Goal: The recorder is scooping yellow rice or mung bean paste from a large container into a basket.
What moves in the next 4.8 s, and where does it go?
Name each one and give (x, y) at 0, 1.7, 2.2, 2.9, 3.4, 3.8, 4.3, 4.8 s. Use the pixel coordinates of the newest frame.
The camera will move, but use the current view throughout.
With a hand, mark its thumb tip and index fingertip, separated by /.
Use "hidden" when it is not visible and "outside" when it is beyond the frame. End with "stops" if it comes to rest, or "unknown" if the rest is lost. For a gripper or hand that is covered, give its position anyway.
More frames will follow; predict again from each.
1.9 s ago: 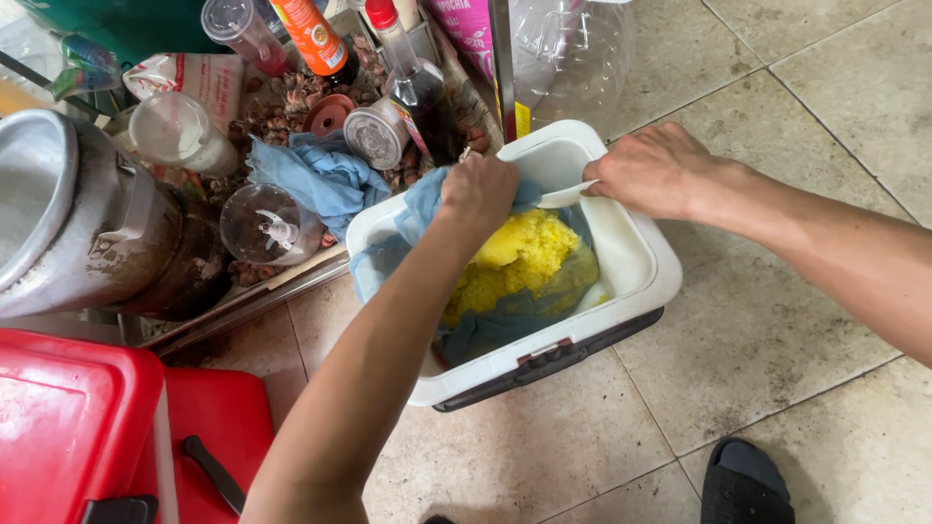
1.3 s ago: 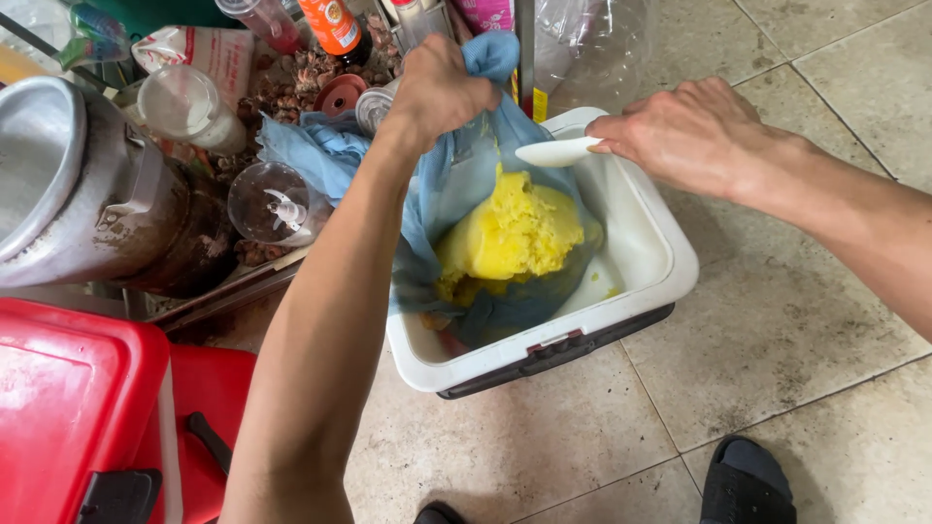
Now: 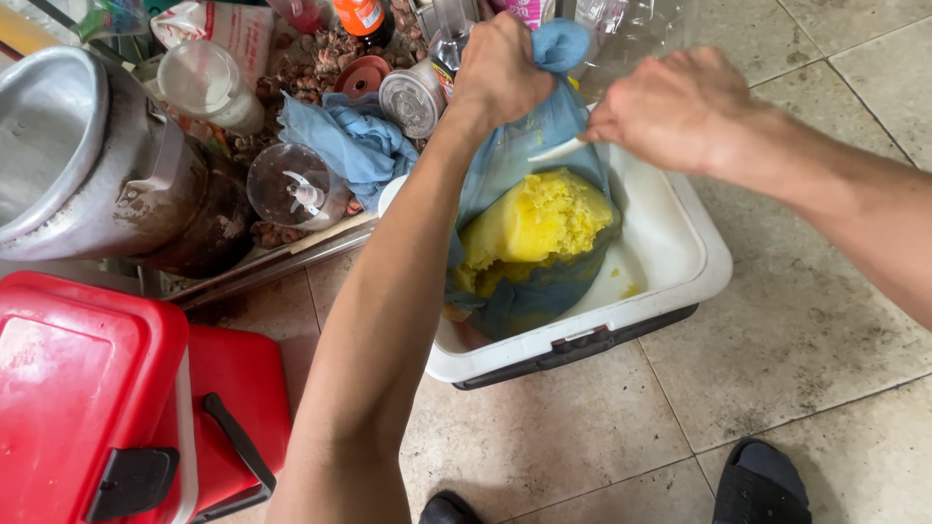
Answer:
blue mesh cloth: (517, 146) hidden hidden (435, 170) (455, 212) (455, 224) (429, 250) (405, 252)
white plastic rice paddle: (565, 148) (606, 175) (525, 225) (538, 93) (506, 118) (481, 136) (453, 157) (465, 266)
block of yellow sticky rice: (536, 226) hidden (560, 273) stops
right hand: (590, 152)/(609, 146) (635, 187)/(629, 165) (560, 219)/(549, 204) (529, 106)/(521, 92) unknown

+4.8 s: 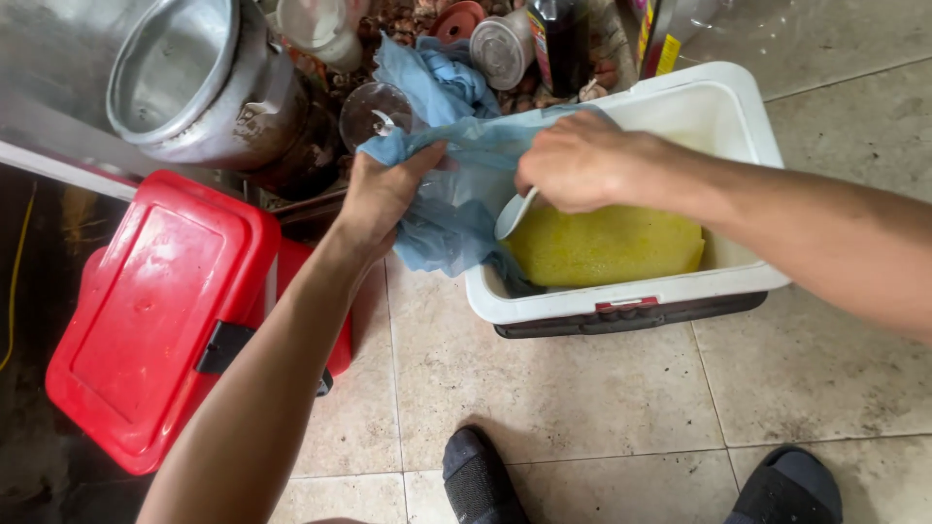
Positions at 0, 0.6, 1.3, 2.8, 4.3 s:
blue mesh cloth: (459, 189) (479, 173) (461, 182) (403, 83) (275, 65)
white plastic rice paddle: (515, 213) (509, 222) (544, 223) (618, 167) (588, 190)
left hand: (439, 144)/(446, 139) (458, 113)/(466, 115) (432, 225)/(432, 200) outside (27, 21)/(84, 32)
right hand: (549, 193)/(557, 194) (532, 212)/(540, 224) (575, 197)/(571, 188) (652, 148)/(641, 152) (619, 182)/(633, 196)

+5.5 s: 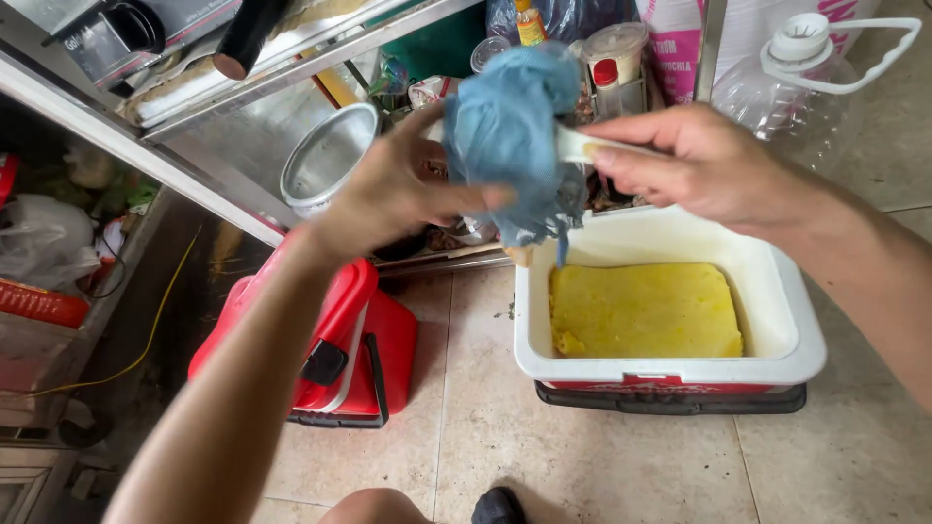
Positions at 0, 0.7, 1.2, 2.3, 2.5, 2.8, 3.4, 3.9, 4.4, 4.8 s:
blue mesh cloth: (513, 138) (334, 98) (386, 140) (460, 211) stops
white plastic rice paddle: (590, 147) (619, 227) (570, 276) (607, 280) (606, 272) (577, 251) (218, 279) outside hidden outside
left hand: (493, 205)/(450, 106) (268, 85)/(267, 90) (337, 134)/(342, 132) (445, 224)/(437, 209) (436, 213)/(415, 205) (394, 216)/(392, 222) outside unknown
right hand: (600, 165)/(571, 148) (677, 235)/(657, 223) (614, 276)/(603, 267) (657, 286)/(646, 277) (661, 283)/(647, 269) (608, 270)/(592, 262) (278, 248)/(279, 254) unknown

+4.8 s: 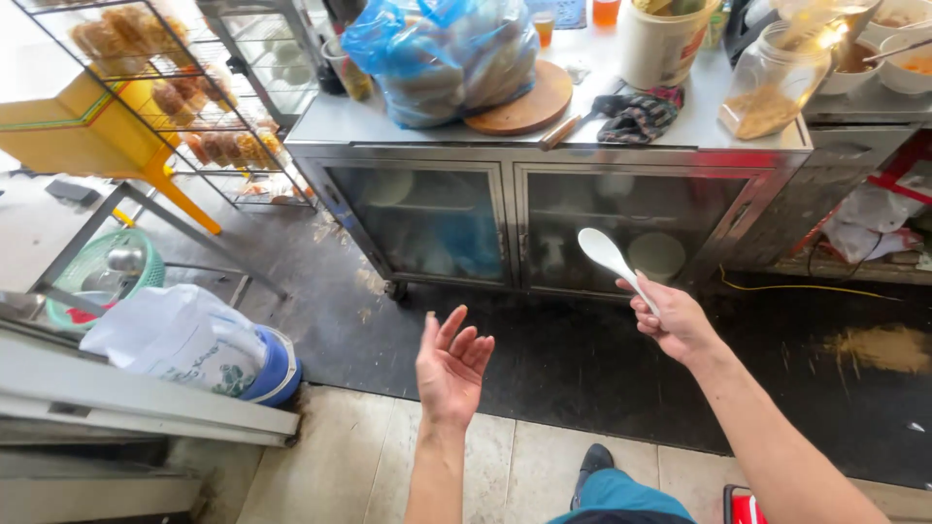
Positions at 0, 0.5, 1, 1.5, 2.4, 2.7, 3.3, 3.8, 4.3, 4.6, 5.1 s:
white plastic rice paddle: (610, 258) (576, 210) (745, 264) (695, 264) (612, 148) stops
dark patterned rag: (636, 114) (636, 114) (646, 100) (629, 70) (582, 102) (658, 206) outside outside outside hidden outside
left hand: (432, 318)/(468, 305) (533, 154)/(571, 138) (641, 134)/(646, 124) (609, 62)/(617, 64) (619, 110)/(639, 103) (716, 130)/(767, 140) outside outside outside unknown
right hand: (640, 277)/(621, 287) (574, 206)/(572, 207) (687, 239)/(681, 250) (671, 243)/(661, 253) (612, 170)/(597, 167) (677, 215)/(686, 214) outside outside outside outside unknown

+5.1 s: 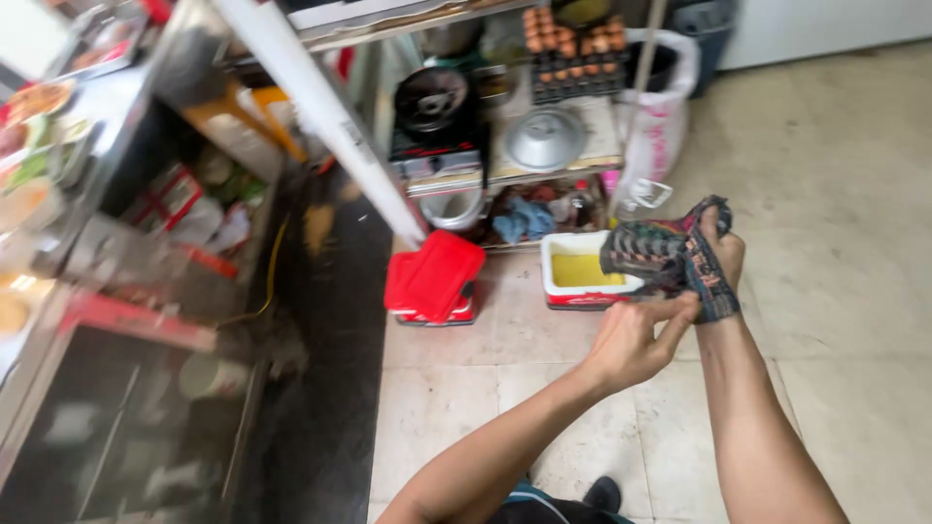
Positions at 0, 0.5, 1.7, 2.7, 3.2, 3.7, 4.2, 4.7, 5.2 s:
white plastic rice paddle: (25, 409) (25, 409) (25, 409) (75, 391) (122, 375) (275, 253) (593, 295) (839, 347) outside
dark patterned rag: (673, 259) (357, 394) (49, 379) outside outside outside hidden hidden hidden
left hand: (695, 315)/(700, 310) (343, 369)/(299, 360) (62, 399)/(74, 393) outside outside (173, 302)/(192, 297) (393, 300)/(406, 303) (630, 276)/(641, 283) (900, 144)/(899, 155)
right hand: (699, 211)/(681, 245) (342, 373)/(343, 378) (65, 360)/(88, 383) (28, 417)/(21, 404) (104, 372)/(110, 374) (237, 292)/(232, 291) (537, 325)/(536, 316) (811, 351)/(805, 340) outside

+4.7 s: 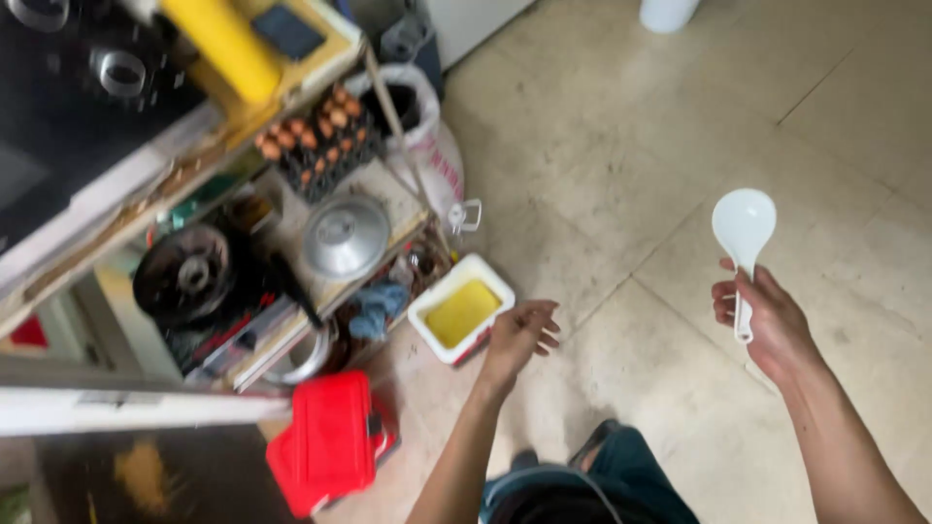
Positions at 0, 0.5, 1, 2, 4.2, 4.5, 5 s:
white plastic rice paddle: (744, 240) outside outside outside outside outside outside
round blue plastic basket: hidden outside outside outside outside (536, 12) (549, 144)
left hand: (541, 308)/(552, 304) (634, 39)/(637, 47) outside outside outside outside outside
right hand: (741, 266)/(722, 256) outside outside outside outside outside outside

